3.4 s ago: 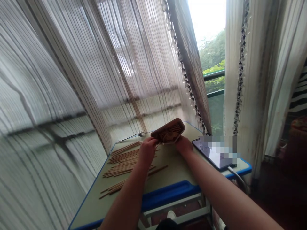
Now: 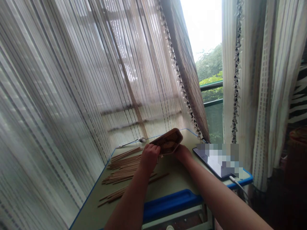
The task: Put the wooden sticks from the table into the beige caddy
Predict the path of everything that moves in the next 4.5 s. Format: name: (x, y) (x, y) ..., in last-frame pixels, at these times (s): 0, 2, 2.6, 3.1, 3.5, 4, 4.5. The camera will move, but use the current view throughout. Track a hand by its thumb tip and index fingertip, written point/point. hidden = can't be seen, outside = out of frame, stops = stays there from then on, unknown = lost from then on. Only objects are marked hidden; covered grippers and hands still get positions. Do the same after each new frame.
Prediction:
left hand: (158, 151)/(159, 151) (160, 152)/(161, 150) (169, 157)/(169, 158) (168, 154)/(170, 151) (165, 152)/(168, 149) (158, 148)/(159, 144) (160, 150)/(162, 146)

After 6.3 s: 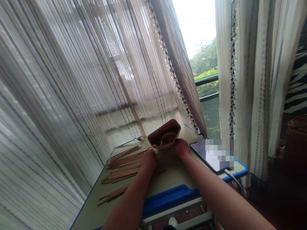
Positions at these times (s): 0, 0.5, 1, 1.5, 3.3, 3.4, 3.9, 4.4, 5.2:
beige caddy: (165, 135) (164, 136) (161, 138) (159, 138) (169, 134) (169, 134) (169, 133) (168, 135) (167, 135)
left hand: (154, 155)/(155, 157) (153, 155)/(157, 154) (155, 155)/(156, 155) (156, 155)/(158, 155) (158, 152)/(160, 151) (158, 150)/(160, 150) (153, 145)/(156, 145) (149, 144)/(151, 142) (149, 146)/(150, 143)

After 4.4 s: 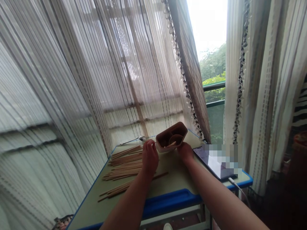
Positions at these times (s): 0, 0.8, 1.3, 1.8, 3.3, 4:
left hand: (154, 144)/(155, 143) (154, 146)/(155, 144) (138, 144)/(130, 141) (136, 144)/(133, 140) (151, 149)/(152, 149) (154, 159)/(156, 159)

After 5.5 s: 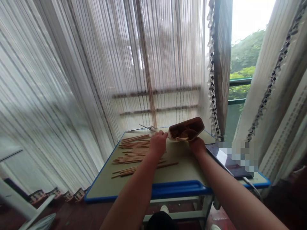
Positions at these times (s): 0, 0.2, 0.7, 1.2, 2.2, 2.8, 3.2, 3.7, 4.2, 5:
few wooden sticks: (153, 130) (156, 130) (153, 128) (147, 127) hidden hidden hidden hidden hidden hidden
left hand: (165, 138)/(166, 137) (164, 134)/(165, 135) (158, 130)/(160, 131) (138, 127)/(140, 129) (164, 153)/(164, 154) (162, 152)/(163, 152) (165, 140)/(168, 139) (166, 143)/(169, 142) (163, 148)/(163, 149) (163, 148)/(163, 149)

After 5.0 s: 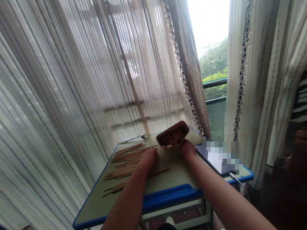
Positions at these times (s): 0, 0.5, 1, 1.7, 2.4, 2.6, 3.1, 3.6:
left hand: (155, 156)/(156, 157) (157, 154)/(157, 155) (156, 156)/(156, 156) (155, 156)/(156, 156) (158, 154)/(160, 153) (159, 154)/(161, 153) (157, 148)/(157, 149) (153, 143)/(153, 146)

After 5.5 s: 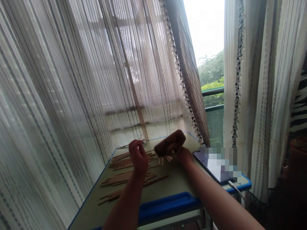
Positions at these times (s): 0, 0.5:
small bunch of wooden sticks: (136, 143) (138, 137)
left hand: (141, 143)/(141, 142) (127, 139)/(124, 140)

